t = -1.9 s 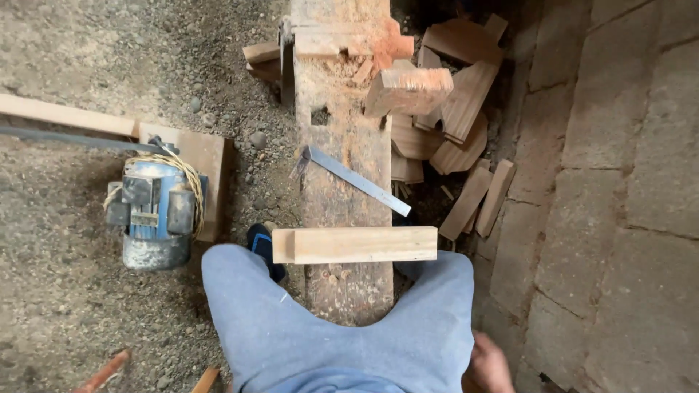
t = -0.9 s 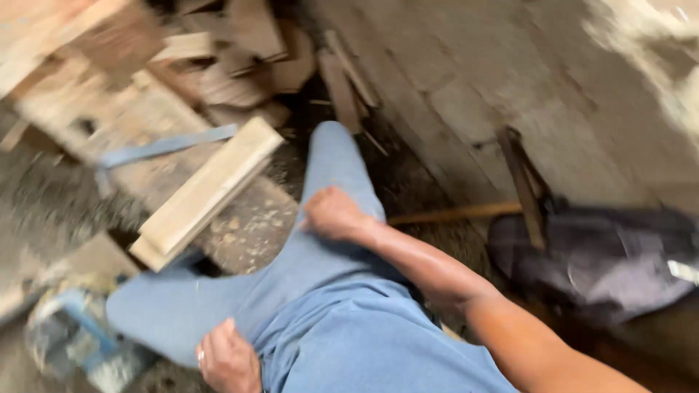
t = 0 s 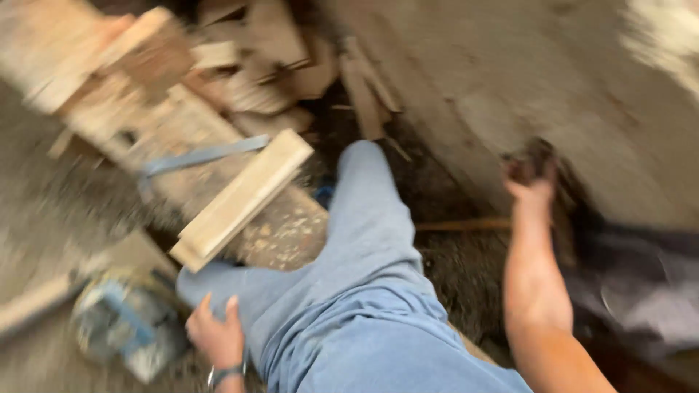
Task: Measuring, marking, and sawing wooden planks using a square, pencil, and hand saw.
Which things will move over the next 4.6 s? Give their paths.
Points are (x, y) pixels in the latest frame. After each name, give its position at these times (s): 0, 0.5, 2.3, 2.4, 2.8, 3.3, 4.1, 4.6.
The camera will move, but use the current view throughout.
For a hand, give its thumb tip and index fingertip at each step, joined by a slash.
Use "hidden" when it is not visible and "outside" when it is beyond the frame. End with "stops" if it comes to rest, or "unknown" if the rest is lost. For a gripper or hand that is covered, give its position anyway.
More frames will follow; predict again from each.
wooden frame bow saw: (502, 224) (529, 215) hidden (469, 97) outside outside outside outside
light wooden plank: (245, 193) (254, 188) (159, 37) (154, 46) (150, 53) (155, 72) (160, 59) (157, 56)
left hand: (234, 298)/(206, 294) (268, 205)/(238, 166) (157, 36)/outside (153, 42)/(87, 0) (148, 48)/(98, 12) (114, 67)/(90, 18) (168, 62)/(115, 30) (167, 62)/(90, 15)
right hand: (562, 149)/(530, 149) (534, 169)/(516, 162) unknown

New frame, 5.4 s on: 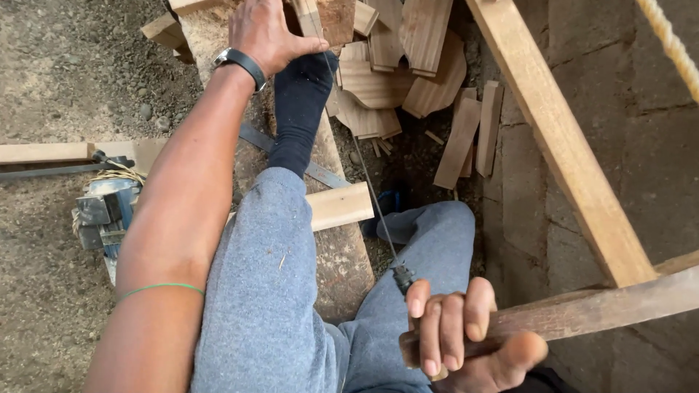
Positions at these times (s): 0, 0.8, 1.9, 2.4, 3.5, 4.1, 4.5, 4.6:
wooden frame bow saw: (562, 147) (532, 111) (526, 96) (501, 29) (526, 62) (510, 47) (500, 36) (511, 44)
left hand: (319, 43)/outside (319, 43)/(290, 30) (320, 44)/outside (323, 47)/outside (320, 47)/outside (321, 44)/outside (321, 45)/outside (322, 44)/outside
right hand: (512, 333)/(478, 342) (466, 259)/(460, 277) (477, 265)/(468, 292) (424, 124)/(417, 165) (455, 209)/(446, 244) (439, 178)/(438, 217) (431, 178)/(422, 176) (471, 241)/(450, 233)

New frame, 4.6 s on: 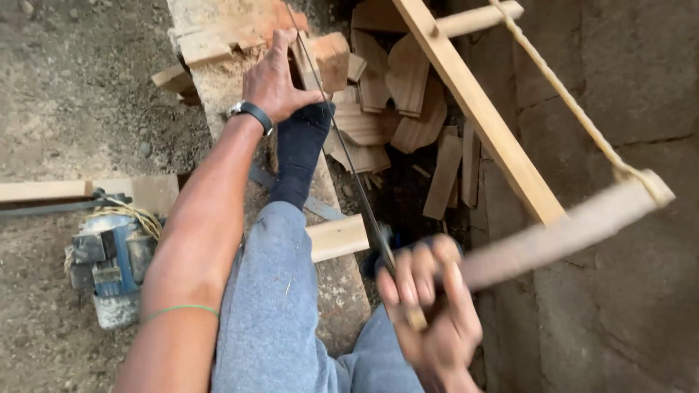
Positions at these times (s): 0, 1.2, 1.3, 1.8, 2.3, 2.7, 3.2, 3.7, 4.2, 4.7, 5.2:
wooden frame bow saw: (481, 109) (450, 66) (454, 64) (464, 94) (502, 154) (467, 73) (474, 101) (453, 56) (508, 153) (470, 82) (471, 92)
light wooden plank: (310, 76) (313, 82) (310, 83) (313, 83) (311, 81) (313, 82) (312, 85) (312, 82) (314, 85) stops
left hand: (321, 97)/(282, 26) (320, 100)/(288, 34) (320, 100)/(290, 36) (319, 98)/(285, 27) (318, 95)/(289, 38) (322, 97)/(289, 32) (323, 100)/(291, 41) (305, 96)/(292, 45) (306, 90)/(293, 41) (302, 88)/(289, 43) (291, 86)/(289, 45)
right hand: (461, 268)/(442, 260) (388, 120)/(374, 153) (389, 132)/(377, 160) (423, 174)/(408, 221) (466, 272)/(447, 306) (396, 121)/(383, 150) (416, 177)/(400, 212) (389, 116)/(370, 150) (474, 293)/(451, 320) (398, 146)/(384, 181) (412, 170)/(396, 204)

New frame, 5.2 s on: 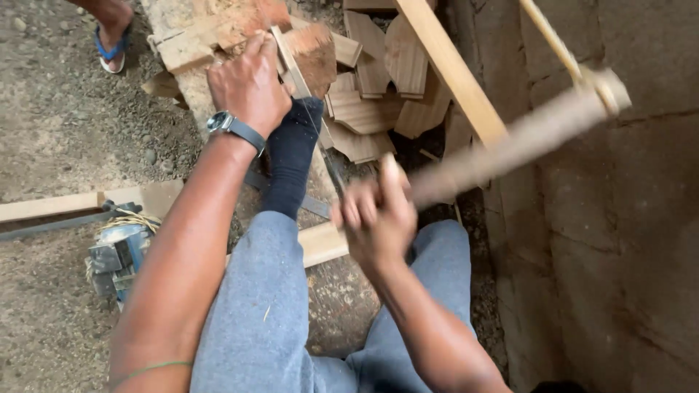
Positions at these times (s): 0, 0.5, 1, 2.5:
wooden frame bow saw: (457, 74) (489, 137) (454, 75) (458, 82)
left hand: (270, 79)/(262, 35) (269, 76)/(263, 39) (267, 74)/(262, 37) (272, 66)/(263, 61)
right hand: (397, 166)/(383, 204) (457, 293)/(441, 321) (403, 187)/(387, 227) (391, 161)/(384, 207)

